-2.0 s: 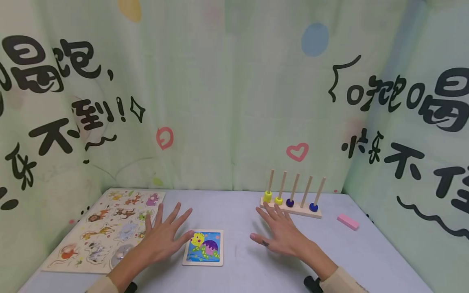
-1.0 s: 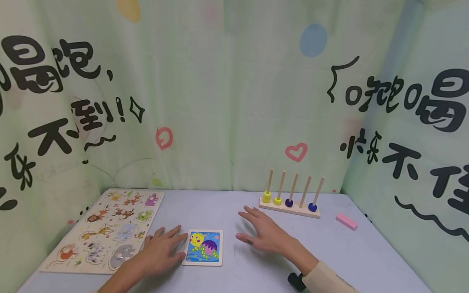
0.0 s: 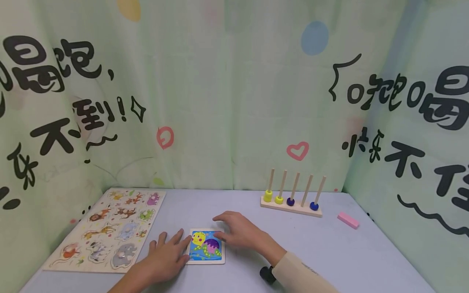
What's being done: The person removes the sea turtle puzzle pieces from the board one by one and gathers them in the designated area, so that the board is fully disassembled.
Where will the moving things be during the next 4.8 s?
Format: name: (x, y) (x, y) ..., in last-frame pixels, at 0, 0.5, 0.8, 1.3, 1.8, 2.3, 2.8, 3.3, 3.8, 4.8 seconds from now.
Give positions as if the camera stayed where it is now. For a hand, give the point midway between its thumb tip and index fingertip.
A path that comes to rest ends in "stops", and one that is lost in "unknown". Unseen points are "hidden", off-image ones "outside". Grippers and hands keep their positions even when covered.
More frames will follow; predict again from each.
right hand: (220, 226) (211, 230) (207, 230) (203, 231) stops

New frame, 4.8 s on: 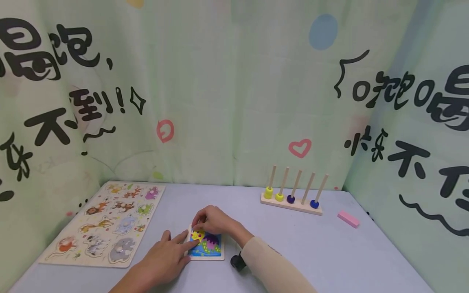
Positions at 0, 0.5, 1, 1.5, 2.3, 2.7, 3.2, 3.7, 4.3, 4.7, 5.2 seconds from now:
yellow turtle-face corner puzzle piece: (196, 234) (196, 234) (196, 234) (196, 234) (196, 234) (196, 234) (197, 233) (197, 232) (196, 231) (196, 230) (208, 224)
right hand: (200, 227) (201, 228) (200, 228) (200, 228) (201, 227) (201, 227) (201, 225) (202, 225) (204, 224) (203, 222) (217, 217)

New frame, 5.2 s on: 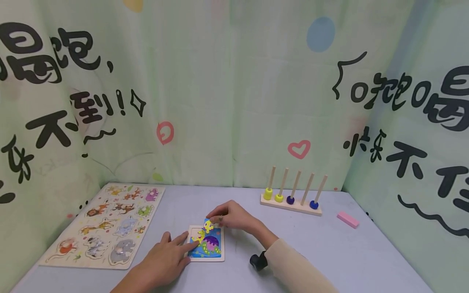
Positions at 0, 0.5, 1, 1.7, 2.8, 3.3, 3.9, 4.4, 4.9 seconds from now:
yellow turtle-face corner puzzle piece: (208, 225) (228, 231) (239, 233) stops
right hand: (217, 218) (234, 222) (245, 225) (246, 227) (246, 226) (231, 225) (214, 225) (211, 226) (209, 228)

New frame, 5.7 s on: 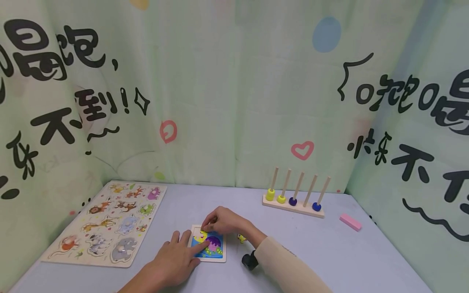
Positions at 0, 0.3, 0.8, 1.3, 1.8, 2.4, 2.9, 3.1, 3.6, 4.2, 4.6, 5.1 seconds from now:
blue and yellow edge puzzle piece: (207, 233) (207, 233) (207, 233) (207, 233) (207, 232) (208, 231) (214, 230) (220, 229) (237, 231) (254, 236) stops
right hand: (210, 228) (210, 228) (211, 229) (210, 229) (211, 226) (214, 225) (221, 222) (226, 221) (242, 223) (258, 229) stops

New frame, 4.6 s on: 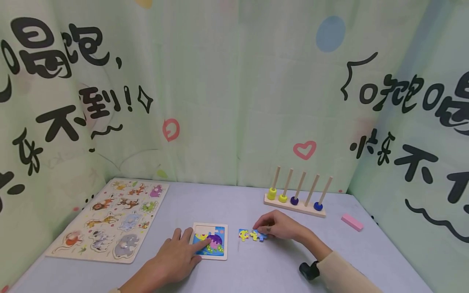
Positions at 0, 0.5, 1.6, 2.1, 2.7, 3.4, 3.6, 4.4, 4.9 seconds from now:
right hand: (262, 228) (262, 228) (262, 227) (254, 224) (235, 226) (222, 227) stops

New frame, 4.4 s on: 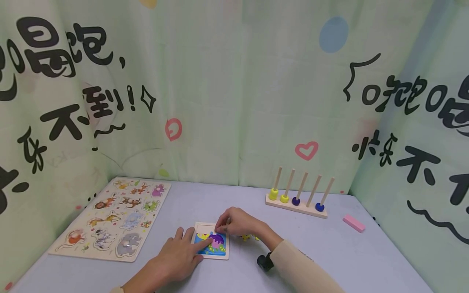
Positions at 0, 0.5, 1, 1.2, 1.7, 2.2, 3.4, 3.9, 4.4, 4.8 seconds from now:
blue and pink corner puzzle piece: (221, 233) (221, 233) (222, 233) (222, 232) (222, 231) (221, 230) (227, 228) (248, 229) (271, 236) (274, 238)
right hand: (223, 229) (223, 229) (224, 228) (224, 228) (225, 225) (226, 223) (234, 220) (255, 221) (276, 227) (279, 230)

